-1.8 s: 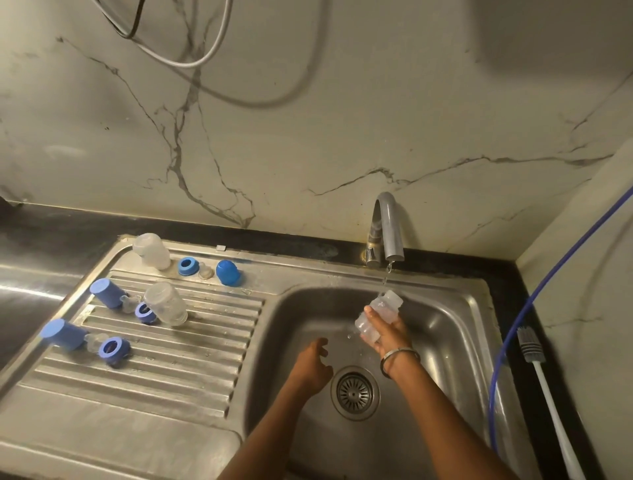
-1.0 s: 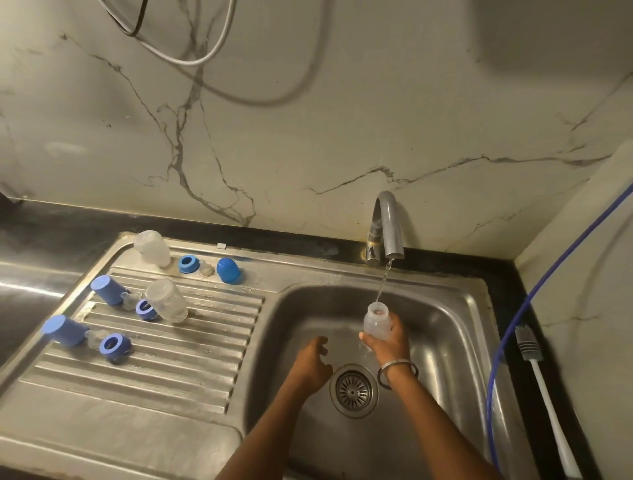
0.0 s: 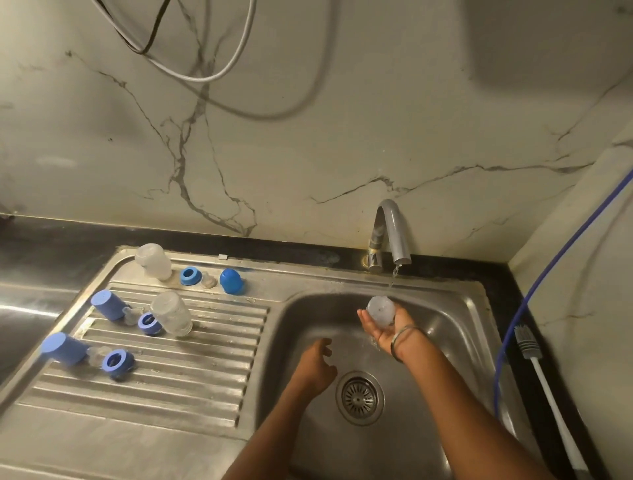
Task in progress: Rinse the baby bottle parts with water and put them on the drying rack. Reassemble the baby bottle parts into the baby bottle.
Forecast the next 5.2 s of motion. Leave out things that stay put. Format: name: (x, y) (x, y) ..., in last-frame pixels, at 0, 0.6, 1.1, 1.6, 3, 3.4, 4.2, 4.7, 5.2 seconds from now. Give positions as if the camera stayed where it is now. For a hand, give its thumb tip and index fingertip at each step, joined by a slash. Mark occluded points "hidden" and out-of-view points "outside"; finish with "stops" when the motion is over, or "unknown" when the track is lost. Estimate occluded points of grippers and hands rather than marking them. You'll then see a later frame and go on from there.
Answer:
clear baby bottle: (381, 311) (380, 328) (380, 330) (379, 331) (358, 368) (259, 316) (152, 351) (150, 354) (142, 361)
left hand: (332, 368)/(328, 339) (357, 286)/(361, 267) (366, 284)/(369, 254) (362, 288)/(370, 253) (323, 347)/(330, 326) (238, 344)/(238, 329) (128, 407)/(134, 398) (124, 404)/(133, 395) (103, 399)/(116, 387)
right hand: (384, 296)/(370, 310) (364, 336)/(383, 319) (372, 340)/(383, 320) (369, 339)/(382, 319) (344, 353)/(348, 361) (248, 339)/(255, 306) (127, 374)/(128, 329) (129, 385)/(133, 328) (133, 379)/(151, 337)

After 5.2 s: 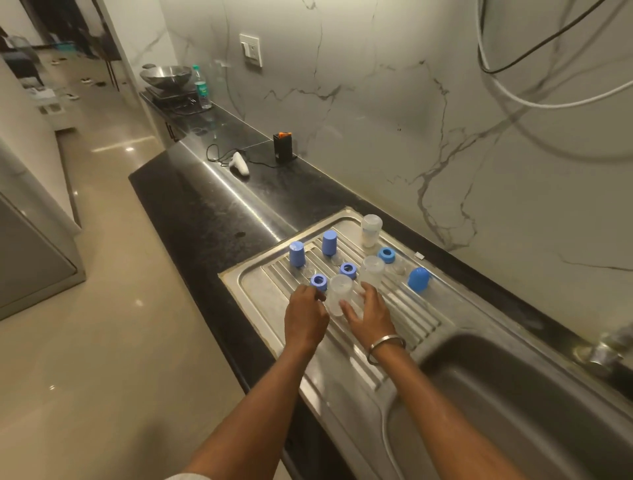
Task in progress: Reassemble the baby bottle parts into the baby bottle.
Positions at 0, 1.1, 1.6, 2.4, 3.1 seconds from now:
clear baby bottle with print: (370, 232) (372, 229) (377, 236) (418, 236) (475, 404)
left hand: (316, 300)/(325, 299) (374, 212)/(378, 204) (383, 235)/(382, 219) (427, 226)/(409, 221) (499, 414)/(481, 378)
right hand: (341, 301)/(360, 282) (399, 235)/(398, 230) (399, 241)/(397, 235) (441, 225)/(424, 237) (571, 364)/(546, 375)

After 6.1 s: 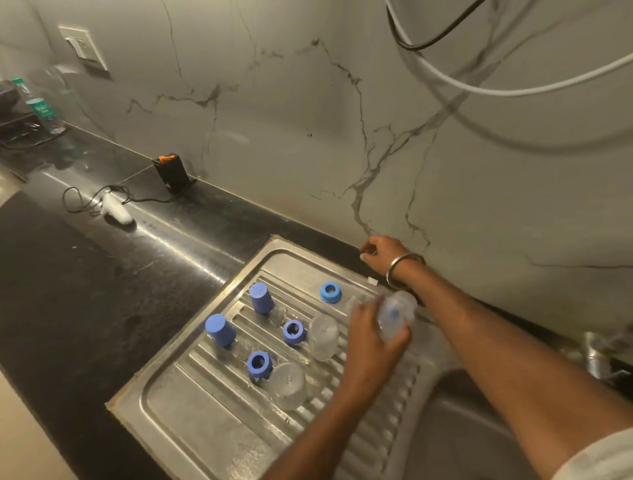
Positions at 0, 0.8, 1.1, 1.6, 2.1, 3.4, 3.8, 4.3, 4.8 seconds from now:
clear baby bottle with print: (394, 316) (298, 251) (300, 252) (295, 257) stops
bright blue screw ring: (330, 292) (330, 292) (330, 292) (335, 290) (339, 288) (508, 450) (502, 469) (507, 472) (489, 469)
left hand: (411, 315)/(389, 288) (310, 260)/(299, 233) (318, 255)/(300, 225) (345, 295)/(344, 276) (343, 290)/(341, 274) outside/(475, 442) outside/(473, 442) outside/(475, 442) outside/(479, 438)
right hand: (362, 255)/(362, 249) (328, 290)/(325, 274) (337, 296)/(336, 276) (348, 299)/(344, 292) (344, 303)/(347, 278) (512, 469)/(509, 461) outside/(504, 475) (509, 477)/outside outside/(488, 465)

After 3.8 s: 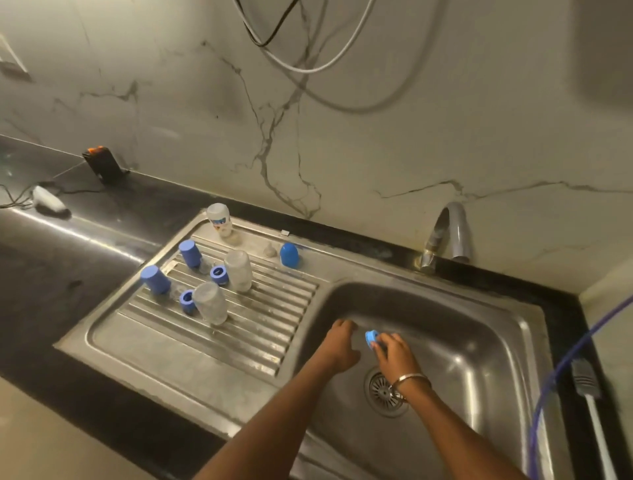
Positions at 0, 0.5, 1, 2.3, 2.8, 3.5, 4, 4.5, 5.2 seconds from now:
bright blue screw ring: (373, 338) (378, 341) (363, 338) (331, 338) (343, 331) (374, 348) (373, 351) (376, 354) (382, 355)
clear silicone nipple: (270, 249) (270, 249) (270, 249) hidden (286, 234) (413, 353) (400, 361) (393, 361) (391, 360)
left hand: (357, 351)/(352, 324) (360, 353)/(357, 326) (361, 347)/(357, 321) (338, 344)/(328, 344) (351, 342)/(340, 328) (381, 362)/(378, 347) (382, 362)/(376, 350) (383, 364)/(376, 346) (389, 368)/(379, 350)
right hand: (373, 344)/(376, 343) (377, 343)/(380, 349) (363, 347)/(364, 338) (269, 247)/(265, 249) (282, 236)/(283, 228) (407, 358)/(407, 359) (395, 362)/(395, 356) (397, 368)/(391, 353) (386, 369)/(391, 355)

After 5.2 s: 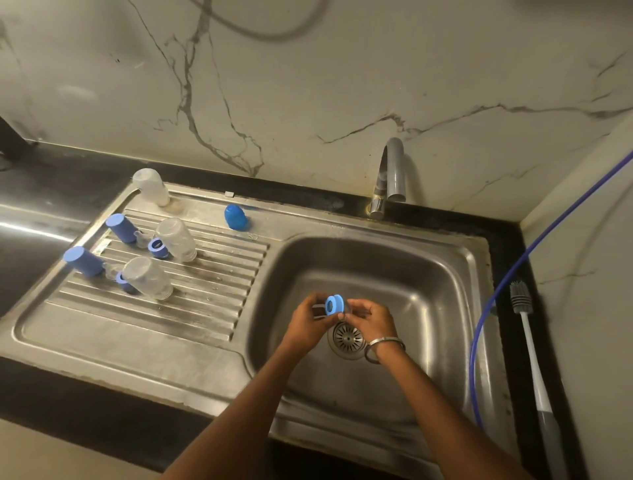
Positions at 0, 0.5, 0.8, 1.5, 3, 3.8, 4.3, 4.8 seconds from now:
bright blue screw ring: (335, 305) (336, 307) (339, 310) (339, 314) (342, 322) (339, 322) (341, 326) (344, 324)
clear silicone nipple: (347, 308) (325, 309) (328, 310) (337, 315) (339, 321) stops
left hand: (343, 316)/(333, 300) (343, 320)/(335, 301) (340, 324)/(336, 299) (339, 312)/(340, 308) (341, 327)/(349, 316) (335, 325)/(345, 319) (344, 329)/(347, 317) (342, 327)/(349, 318)
right hand: (342, 317)/(346, 303) (346, 315)/(340, 302) (342, 317)/(345, 293) (341, 311)/(348, 310) (349, 317)/(347, 312) (339, 333)/(342, 320) (339, 327)/(345, 320) (342, 319)/(348, 317)

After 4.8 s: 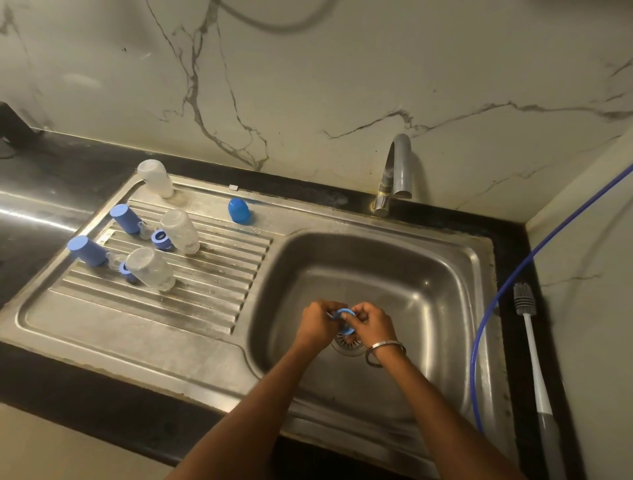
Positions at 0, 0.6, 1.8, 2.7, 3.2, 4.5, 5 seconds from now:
bright blue screw ring: (345, 321) (345, 320) (350, 319) (344, 319) (347, 319) (345, 307) (343, 305)
clear silicone nipple: (342, 320) (342, 319) (347, 320) (341, 321) (343, 318) (334, 306) (342, 294)
left hand: (343, 324)/(350, 315) (338, 321)/(350, 313) (350, 326)/(354, 316) (340, 323)/(338, 308) (343, 320)/(337, 301) (341, 315)/(339, 301) (336, 315)/(333, 304)
right hand: (344, 315)/(350, 314) (346, 315)/(350, 314) (353, 317)/(354, 313) (340, 321)/(348, 315) (343, 313)/(344, 310) (339, 308)/(349, 300) (341, 311)/(351, 300)

